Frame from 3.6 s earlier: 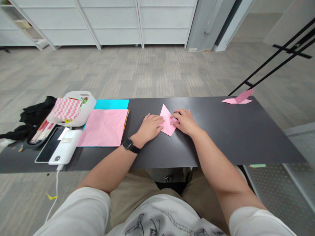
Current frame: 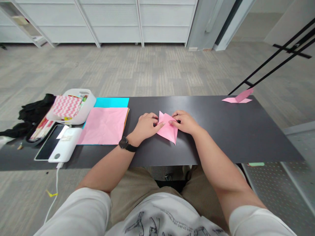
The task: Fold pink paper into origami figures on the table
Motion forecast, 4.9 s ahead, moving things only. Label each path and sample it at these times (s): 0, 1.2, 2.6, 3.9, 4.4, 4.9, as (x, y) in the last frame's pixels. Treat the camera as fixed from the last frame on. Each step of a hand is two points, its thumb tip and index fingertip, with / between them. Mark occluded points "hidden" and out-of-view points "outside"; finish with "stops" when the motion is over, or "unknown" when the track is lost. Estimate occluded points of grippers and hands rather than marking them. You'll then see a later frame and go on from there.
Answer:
pink paper origami figure: (168, 127) (163, 120) (165, 117) stops
left hand: (163, 123)/(158, 127) (157, 117)/(158, 116) (160, 124)/(158, 127) (163, 124)/(159, 122) (163, 124)/(159, 122) (161, 124)/(158, 122)
right hand: (170, 122)/(171, 125) (168, 127)/(166, 127) (173, 118)/(172, 117) (168, 121)/(176, 106) (174, 116)/(181, 106) (179, 113)/(185, 105)

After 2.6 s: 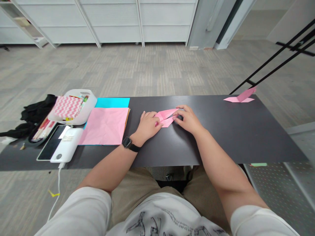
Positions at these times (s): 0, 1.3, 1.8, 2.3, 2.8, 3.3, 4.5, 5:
pink paper origami figure: (166, 117) (166, 117) (166, 117) (165, 117) (162, 118) (162, 117) (167, 111) (167, 111)
left hand: (161, 125)/(159, 127) (164, 124)/(160, 122) (164, 125)/(160, 122) (162, 124)/(159, 122) (155, 124)/(153, 124) (149, 125)/(150, 125) (159, 122)/(158, 124) (165, 126)/(165, 118)
right hand: (175, 118)/(173, 118) (169, 121)/(177, 106) (175, 116)/(182, 105) (180, 113)/(186, 105) unknown

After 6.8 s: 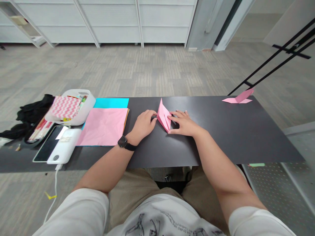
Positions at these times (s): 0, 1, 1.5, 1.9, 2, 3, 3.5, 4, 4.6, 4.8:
pink paper origami figure: (164, 117) (166, 125) (166, 125) (166, 125) (166, 125) (166, 125) (166, 122) stops
left hand: (155, 119)/(157, 117) (159, 124)/(160, 122) (160, 125)/(163, 123) (160, 124)/(163, 122) (159, 123)/(163, 121) (157, 117)/(160, 114) (160, 119)/(161, 115) (160, 118)/(162, 118) (162, 121)/(166, 116) (162, 124)/(165, 116)
right hand: (168, 131)/(166, 118) (169, 127)/(165, 123) (167, 125)/(163, 120) (166, 129)/(162, 122) (166, 129)/(162, 122) (166, 129)/(163, 122) (166, 125)/(164, 119) (167, 121)/(165, 121) stops

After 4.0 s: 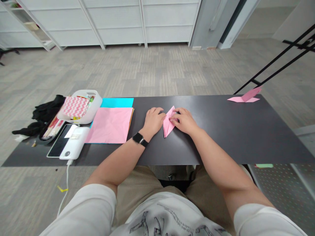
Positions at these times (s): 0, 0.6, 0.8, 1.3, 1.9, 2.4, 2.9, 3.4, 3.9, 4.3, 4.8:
left hand: (164, 117)/(166, 117) (166, 121)/(170, 115) (166, 123)/(169, 115) (165, 130)/(169, 119) (164, 135)/(169, 121) (169, 133)/(170, 122) (168, 131)/(171, 119) (167, 135)/(171, 126) (170, 130)/(170, 128) (169, 137)/(170, 126) (168, 137)/(170, 124)
right hand: (171, 120)/(169, 120) (173, 120)/(169, 117) (173, 120)/(169, 117) (173, 121)/(169, 117) (173, 121)/(169, 117) (173, 123)/(169, 117) (173, 122)/(169, 117) (173, 123)/(169, 117) (173, 123)/(169, 117) (179, 115)/(178, 109) (176, 118)/(178, 119)

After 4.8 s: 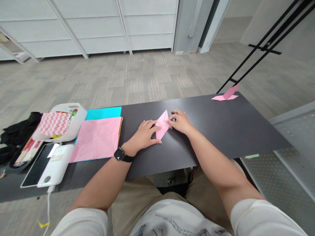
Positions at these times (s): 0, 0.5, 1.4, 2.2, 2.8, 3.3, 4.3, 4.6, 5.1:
pink paper origami figure: (162, 125) (158, 121) (158, 121) (161, 120) (159, 121) (160, 121) (167, 131) (161, 127) (158, 127)
left hand: (161, 143)/(161, 129) (156, 123)/(153, 121) (156, 122)/(151, 126) (153, 121)/(153, 112) (153, 124)/(157, 121) (155, 124)/(156, 120) (158, 130)/(160, 131) (152, 127)/(154, 130) (156, 130)/(157, 131)
right hand: (166, 122)/(169, 122) (164, 119)/(166, 120) (162, 121)/(165, 124) (164, 116)/(163, 116) (162, 118)/(161, 120) (164, 117)/(161, 115) (164, 123)/(160, 122) (166, 117)/(163, 115) (162, 128)/(160, 130)

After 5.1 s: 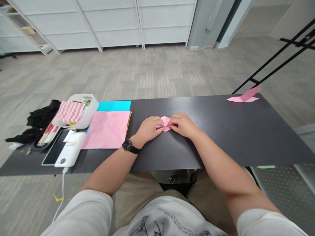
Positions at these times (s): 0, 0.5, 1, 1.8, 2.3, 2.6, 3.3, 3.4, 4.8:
left hand: (164, 128)/(164, 128) (165, 127)/(165, 128) (164, 126)/(163, 128) (162, 126)/(166, 124) (160, 127)/(167, 129) (161, 129)/(167, 131) (168, 135)/(171, 129) (169, 136)/(172, 126) (161, 127)/(160, 123)
right hand: (170, 126)/(168, 127) (170, 126)/(170, 128) (169, 125)/(171, 126) (169, 125)/(171, 126) (170, 124)/(169, 116) (169, 126)/(169, 114) (180, 117)/(181, 105) (179, 116)/(180, 106) (176, 120)/(177, 118)

